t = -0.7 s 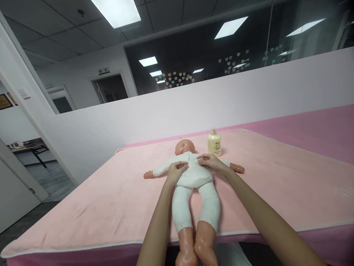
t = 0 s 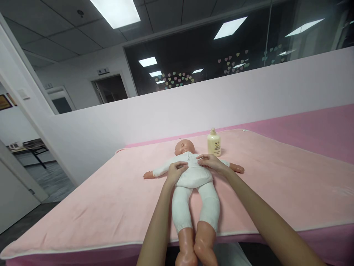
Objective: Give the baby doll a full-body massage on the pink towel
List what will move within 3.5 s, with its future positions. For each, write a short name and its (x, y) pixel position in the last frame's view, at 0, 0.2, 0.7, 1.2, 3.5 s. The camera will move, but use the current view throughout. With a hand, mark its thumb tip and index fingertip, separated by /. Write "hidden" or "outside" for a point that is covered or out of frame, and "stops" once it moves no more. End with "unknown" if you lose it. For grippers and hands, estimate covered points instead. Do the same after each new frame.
left hand: (188, 167)/(188, 164) (189, 167)/(188, 164) (189, 167)/(188, 164) (189, 168)/(188, 164) (209, 132)/(213, 131)
right hand: (198, 164)/(196, 159) (198, 164)/(196, 159) (198, 163)/(196, 159) (198, 164)/(196, 159) (211, 126)/(210, 130)

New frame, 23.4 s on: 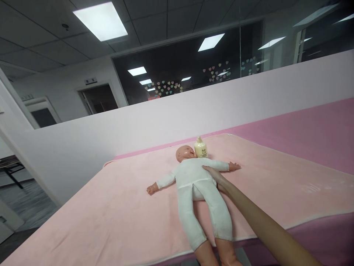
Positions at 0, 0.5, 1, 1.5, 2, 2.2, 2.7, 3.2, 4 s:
baby doll in white onesie: (196, 180) (190, 180) (183, 181) stops
right hand: (201, 167)/(200, 168) (195, 171)/(195, 173) (190, 170)/(195, 175) (180, 147)/(178, 146) (177, 147)/(175, 147) (178, 148)/(176, 147) stops

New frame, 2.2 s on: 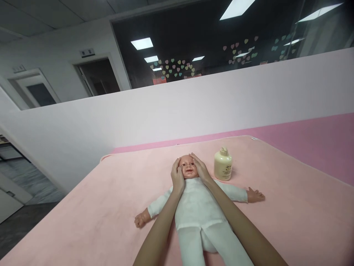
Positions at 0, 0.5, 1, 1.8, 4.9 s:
baby doll in white onesie: (198, 211) (198, 211) (199, 213) (198, 211) (206, 213)
left hand: (180, 166)/(180, 159) (181, 166)/(181, 159) (181, 164)/(181, 159) (181, 164)/(181, 159) outside/(223, 256)
right hand: (193, 159)/(189, 155) (193, 159)/(190, 156) (194, 159)/(190, 155) (194, 159)/(190, 155) (213, 164)/(217, 172)

